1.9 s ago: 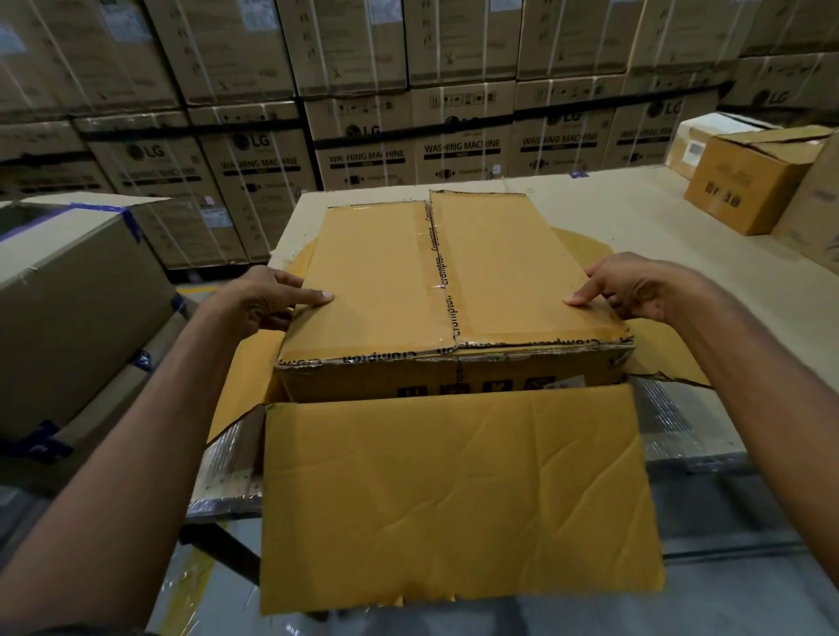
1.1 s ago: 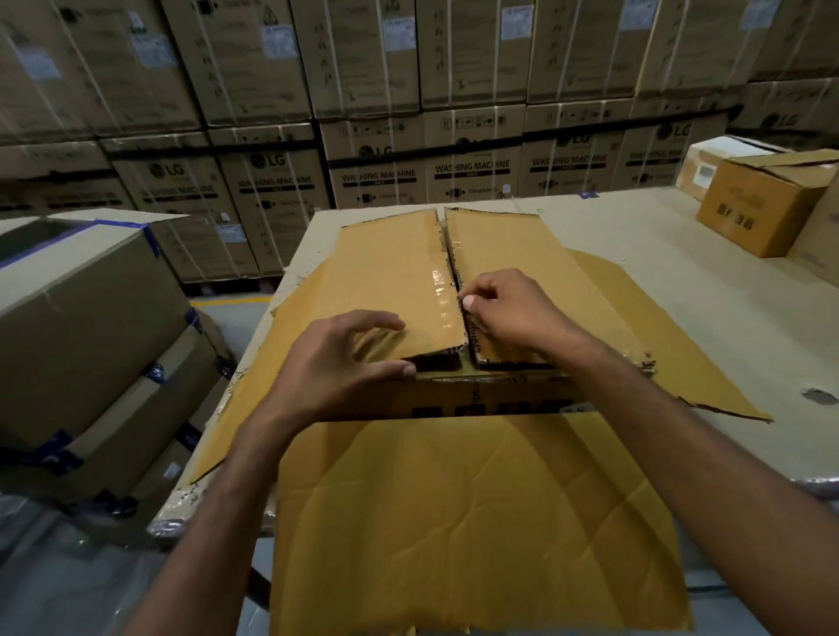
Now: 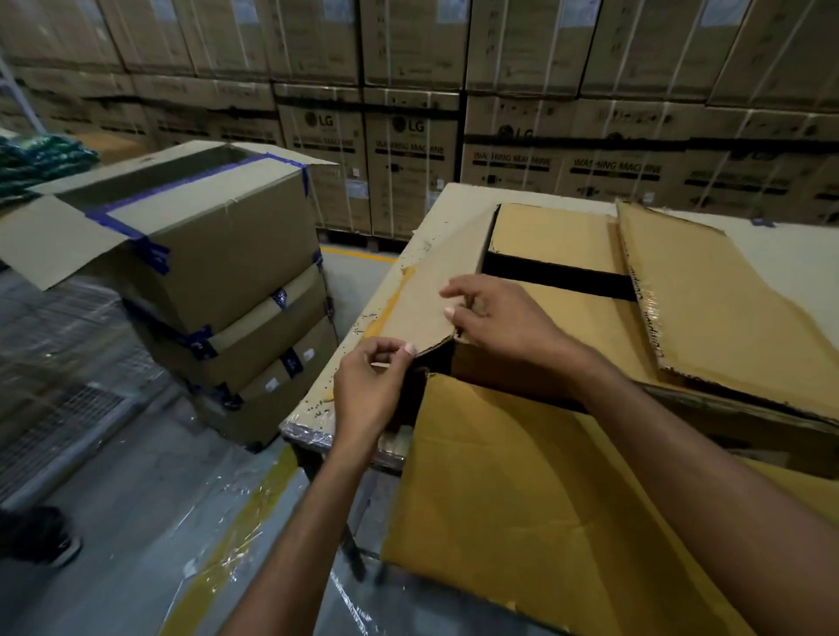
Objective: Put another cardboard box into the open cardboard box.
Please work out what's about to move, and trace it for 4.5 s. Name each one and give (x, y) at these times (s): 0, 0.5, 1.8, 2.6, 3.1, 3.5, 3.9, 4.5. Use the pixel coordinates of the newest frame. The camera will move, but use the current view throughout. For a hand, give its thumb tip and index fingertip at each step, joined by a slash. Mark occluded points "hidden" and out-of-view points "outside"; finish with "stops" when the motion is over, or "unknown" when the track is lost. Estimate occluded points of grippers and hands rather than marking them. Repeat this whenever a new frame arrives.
tan cardboard box with printed tape: (603, 321) (607, 314) (585, 314) (606, 321) (589, 338) (580, 339) (576, 326) (572, 324)
left hand: (410, 341)/(410, 346) (573, 344)/(565, 340) (680, 367)/(647, 357) (623, 317)/(612, 306) (526, 270)/(548, 213) (544, 202)/(537, 156) (518, 162)/(508, 145) (531, 179)/(527, 175)
right hand: (454, 304)/(447, 286) (652, 393)/(713, 331) outside (801, 284)/(756, 303) (738, 318)/(739, 257) (728, 237)/(729, 212) (735, 191)/(734, 193) (722, 221)/(708, 197)

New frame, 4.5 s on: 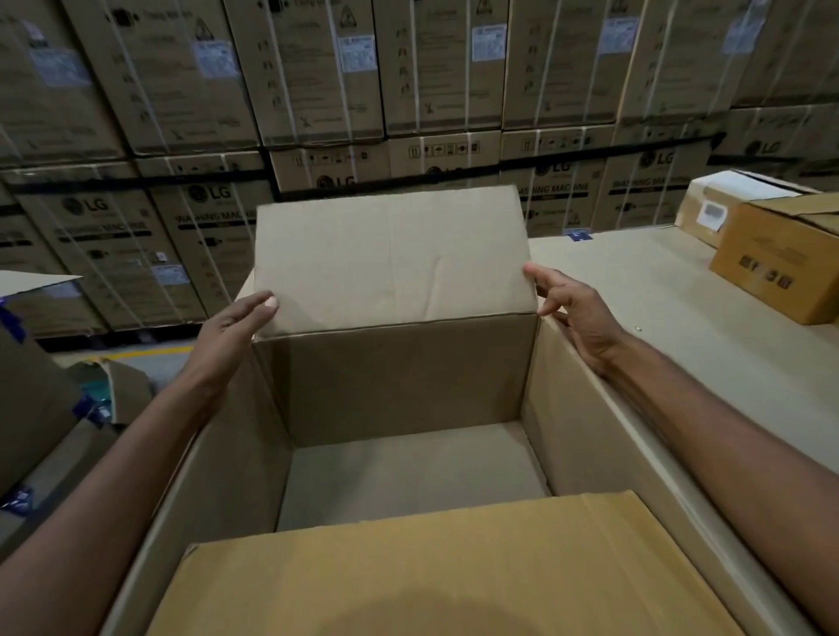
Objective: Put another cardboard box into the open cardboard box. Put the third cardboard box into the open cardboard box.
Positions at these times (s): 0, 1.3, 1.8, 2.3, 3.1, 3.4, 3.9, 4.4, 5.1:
tan cardboard box with printed tape: (419, 459) (440, 491) (434, 485) (417, 493) (413, 509) stops
left hand: (277, 305)/(279, 293) (287, 416)/(337, 518) unknown
right hand: (541, 312)/(518, 273) (551, 363)/(516, 463) unknown

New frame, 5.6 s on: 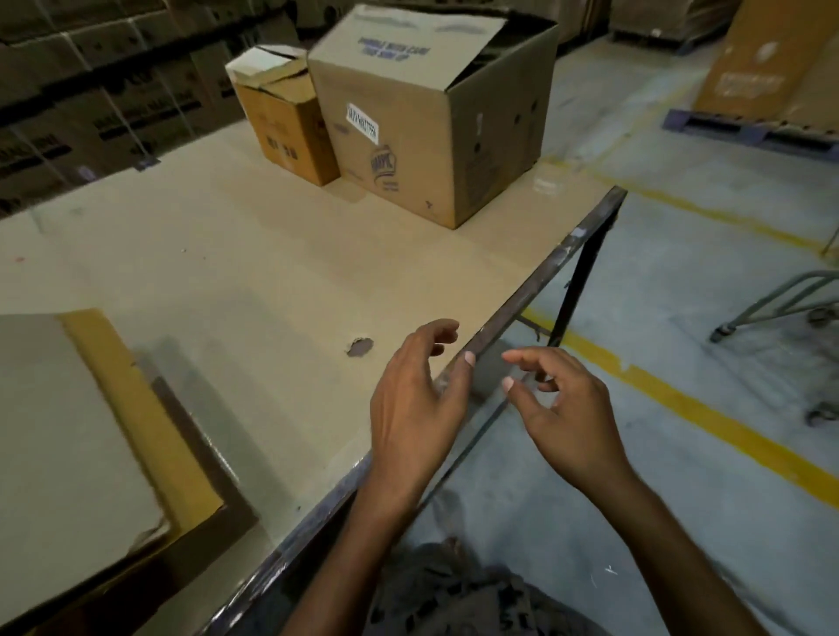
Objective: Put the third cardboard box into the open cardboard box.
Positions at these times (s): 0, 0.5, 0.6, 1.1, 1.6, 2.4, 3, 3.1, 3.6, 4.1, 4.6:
brown Harpic 'Handle with care' box: (435, 111) (435, 111) (435, 111) (444, 118) (440, 124) (493, 82) (507, 77) (507, 73) (435, 100) outside hidden
left hand: (467, 352)/(459, 324) (454, 170)/(437, 148) (453, 140)/(433, 122) (446, 47)/(423, 41) (446, 47)/(411, 50) (510, 78)/(454, 57) (548, 109)/(492, 94) (561, 110)/(508, 98) (601, 155)/(501, 146) unknown
right hand: (506, 379)/(502, 356) (499, 192)/(494, 176) (503, 155)/(498, 143) outside/(511, 5) (485, 26)/(500, 13) (598, 4)/(626, 21) (640, 48)/(661, 56) (655, 50)/(675, 58) (673, 66)/(689, 42) outside unknown

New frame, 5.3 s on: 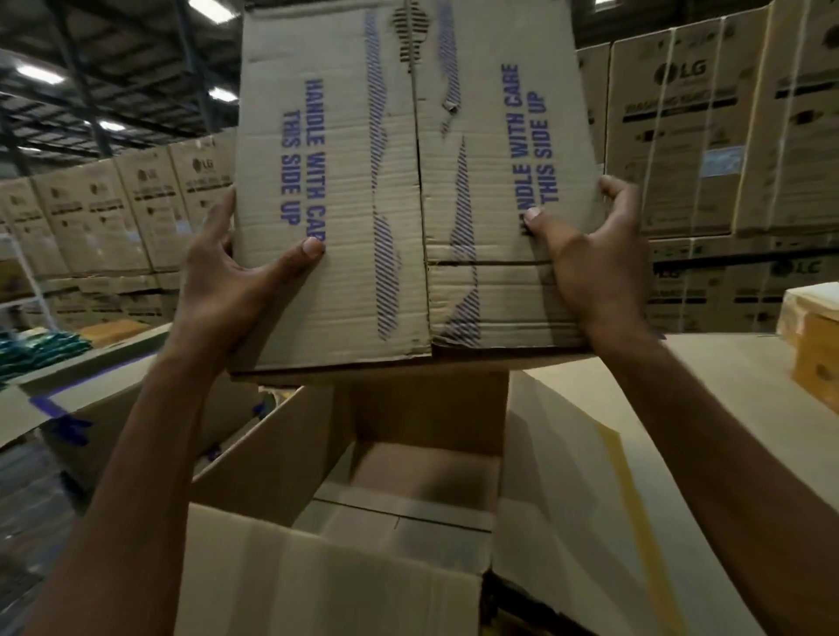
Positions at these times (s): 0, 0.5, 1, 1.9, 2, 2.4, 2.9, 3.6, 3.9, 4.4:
brown Harpic 'Handle with care' box: (419, 197) (336, 328) (340, 367) (358, 437) (359, 446) (348, 440) (283, 436) (311, 432) (294, 429) (309, 433)
left hand: (313, 248)/(270, 193) (250, 282)/(240, 257) (252, 313)/(259, 294) (294, 390)/(299, 387) (295, 398)/(299, 392) (281, 396)/(291, 389) (179, 338)/(220, 337) (175, 448)/(178, 444) (183, 408)/(192, 399) (347, 372)/(368, 365)
right hand: (527, 206)/(595, 177) (407, 282)/(471, 253) (409, 308)/(461, 286) (418, 405)/(449, 398) (419, 407)/(452, 399) (369, 403)/(390, 398) (256, 379)/(259, 354) (203, 428)/(222, 419) (239, 431)/(247, 417) (393, 453)/(397, 412)

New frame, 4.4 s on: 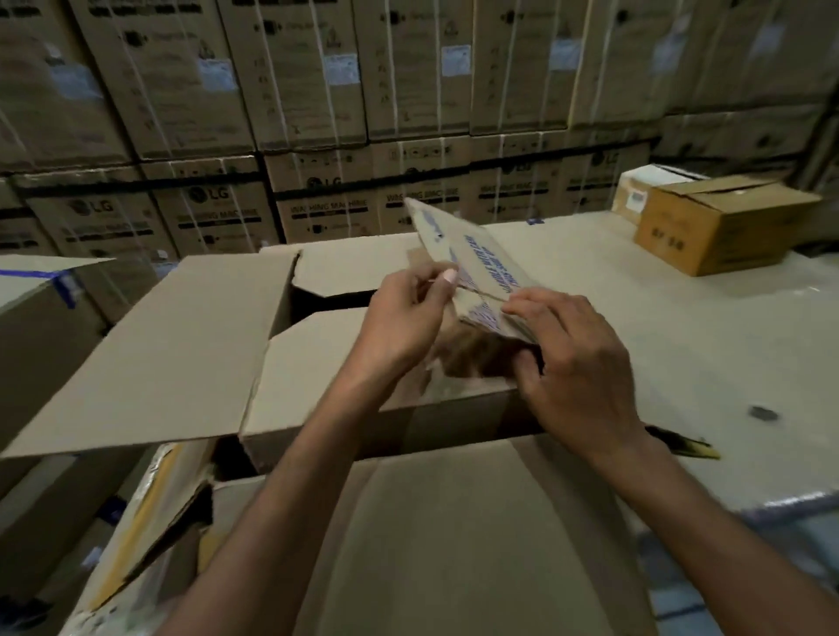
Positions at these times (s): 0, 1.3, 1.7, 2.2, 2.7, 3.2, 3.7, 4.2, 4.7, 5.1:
brown Harpic 'Handle with care' box: (400, 348) (437, 340) (435, 335) (430, 365) (423, 417) (418, 389) (414, 358) (412, 339) (410, 348) (413, 352)
left hand: (453, 261)/(460, 252) (374, 305)/(357, 299) (353, 253)/(348, 249) (254, 277)/(288, 284) (324, 469)/(355, 427) (391, 356)/(387, 319) (385, 273)/(368, 234) (347, 249)/(330, 207) (324, 271)/(327, 246) (326, 298)/(321, 262)
right hand: (522, 342)/(520, 297) (498, 288)/(492, 292) (529, 260)/(522, 256) (566, 262)/(554, 269) (569, 433)/(505, 407) (467, 335)/(435, 300) (460, 271)/(434, 219) (464, 253)/(455, 191) (478, 258)/(462, 225) (481, 277)/(480, 232)

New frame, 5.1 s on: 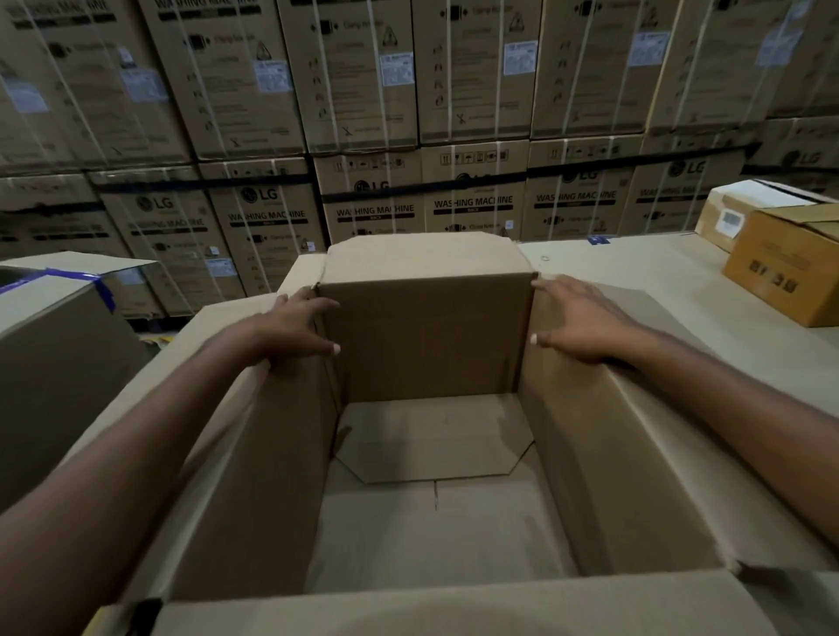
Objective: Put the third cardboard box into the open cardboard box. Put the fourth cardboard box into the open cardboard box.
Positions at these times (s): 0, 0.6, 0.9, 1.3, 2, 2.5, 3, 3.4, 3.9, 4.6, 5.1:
brown Harpic 'Handle with care' box: (435, 426) (426, 468) (421, 485) (456, 486) (456, 486) (456, 486) hidden hidden hidden hidden hidden
left hand: (335, 350)/(336, 302) (278, 415)/(293, 363) (267, 433)/(260, 366) (365, 615)/(344, 468) outside outside outside outside outside outside outside
right hand: (530, 336)/(533, 276) (587, 422)/(585, 357) (602, 441)/(601, 379) (795, 594)/(795, 486) outside outside outside outside outside outside outside

